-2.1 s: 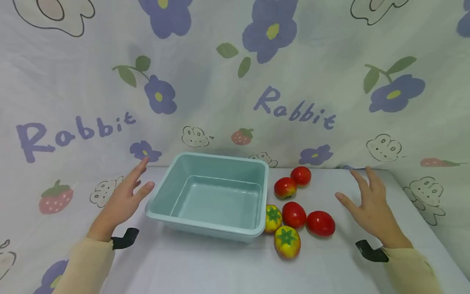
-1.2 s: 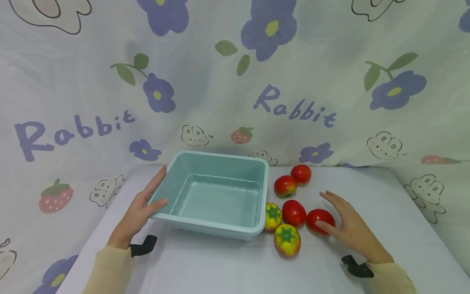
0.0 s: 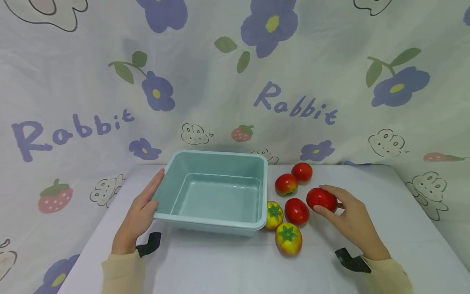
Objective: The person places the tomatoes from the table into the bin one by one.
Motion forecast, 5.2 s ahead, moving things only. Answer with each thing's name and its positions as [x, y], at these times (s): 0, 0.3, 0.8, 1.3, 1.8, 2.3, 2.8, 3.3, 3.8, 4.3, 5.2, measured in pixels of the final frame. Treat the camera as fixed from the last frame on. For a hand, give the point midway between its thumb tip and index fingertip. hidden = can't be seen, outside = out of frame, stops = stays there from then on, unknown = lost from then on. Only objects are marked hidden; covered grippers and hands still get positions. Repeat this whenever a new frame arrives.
red tomato: [322, 200] [312, 191] [296, 187] [279, 185] [264, 186] [245, 196] [243, 200] [195, 193] stops
right hand: [310, 199] [302, 189] [286, 185] [268, 184] [252, 188] [234, 199] [230, 202] [236, 197] [267, 177] [286, 169] [295, 169]

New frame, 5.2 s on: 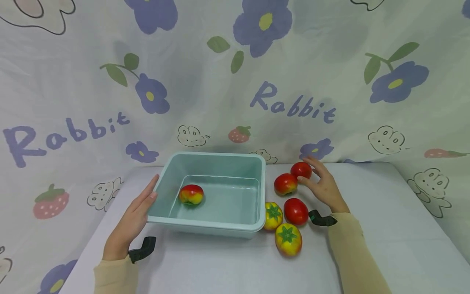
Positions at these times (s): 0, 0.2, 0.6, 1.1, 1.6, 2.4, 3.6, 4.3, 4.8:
red tomato: [301, 171] [301, 172] [300, 171] [300, 171] [305, 168] [297, 163] [275, 170] [257, 181] [246, 192]
right hand: [293, 169] [294, 170] [294, 173] [295, 173] [300, 169] [293, 164] [270, 172] [251, 186] [239, 196]

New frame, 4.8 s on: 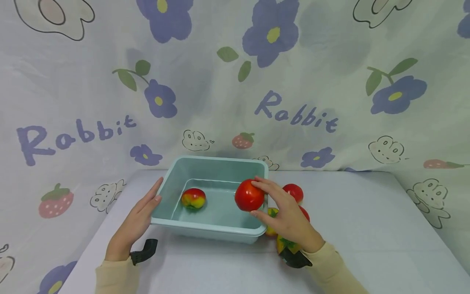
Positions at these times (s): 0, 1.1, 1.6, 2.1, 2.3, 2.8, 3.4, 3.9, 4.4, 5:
red tomato: [250, 196] [205, 217] stops
right hand: [243, 200] [256, 190] [273, 179] [282, 175] [284, 176] [284, 183] [282, 191] [281, 191] [282, 188] [282, 184]

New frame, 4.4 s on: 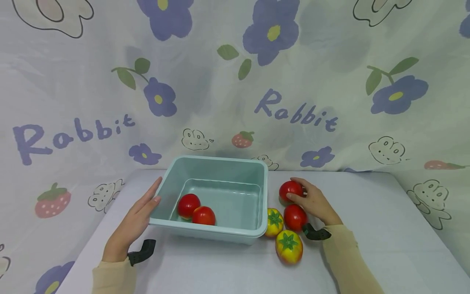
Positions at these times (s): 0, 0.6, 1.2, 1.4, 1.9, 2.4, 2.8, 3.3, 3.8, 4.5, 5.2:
red tomato: [291, 192] [290, 187] [289, 183] [289, 182] [287, 181] [284, 181] [275, 186] [264, 195] [251, 207] [228, 209] [228, 209]
right hand: [282, 188] [281, 184] [281, 180] [281, 179] [279, 179] [276, 179] [266, 185] [255, 194] [241, 207] [235, 212] [255, 195]

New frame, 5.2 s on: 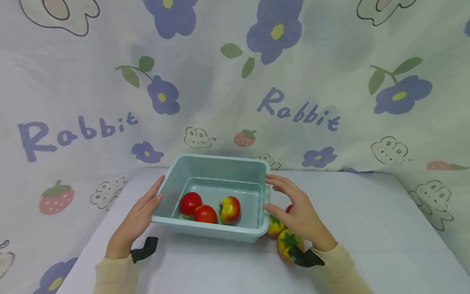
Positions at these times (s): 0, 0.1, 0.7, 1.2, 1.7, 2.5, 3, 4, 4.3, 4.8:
red tomato: [290, 210] [290, 210] [290, 210] [290, 210] [290, 210] [296, 218] [299, 213] [296, 199] [294, 200] [288, 201]
right hand: [258, 194] [261, 193] [283, 195] [287, 200] [287, 210] [288, 215] [291, 210] [291, 198] [288, 198] [280, 196]

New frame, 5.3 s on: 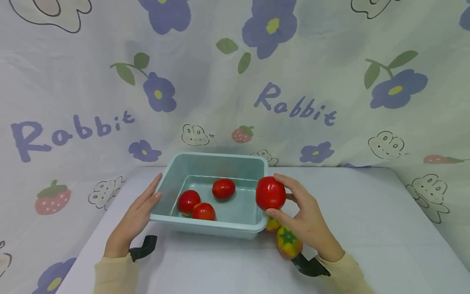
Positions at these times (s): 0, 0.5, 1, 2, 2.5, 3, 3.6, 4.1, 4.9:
red tomato: [270, 194] [257, 195] [245, 197] [235, 208] stops
yellowish tomato with green stem: [273, 223] [273, 223] [273, 223] [273, 223] [273, 223] [273, 223] [273, 223] [274, 217] [274, 212]
right hand: [262, 195] [247, 196] [233, 199] [252, 192] [266, 190] [267, 193] [264, 202] [261, 212] [259, 213]

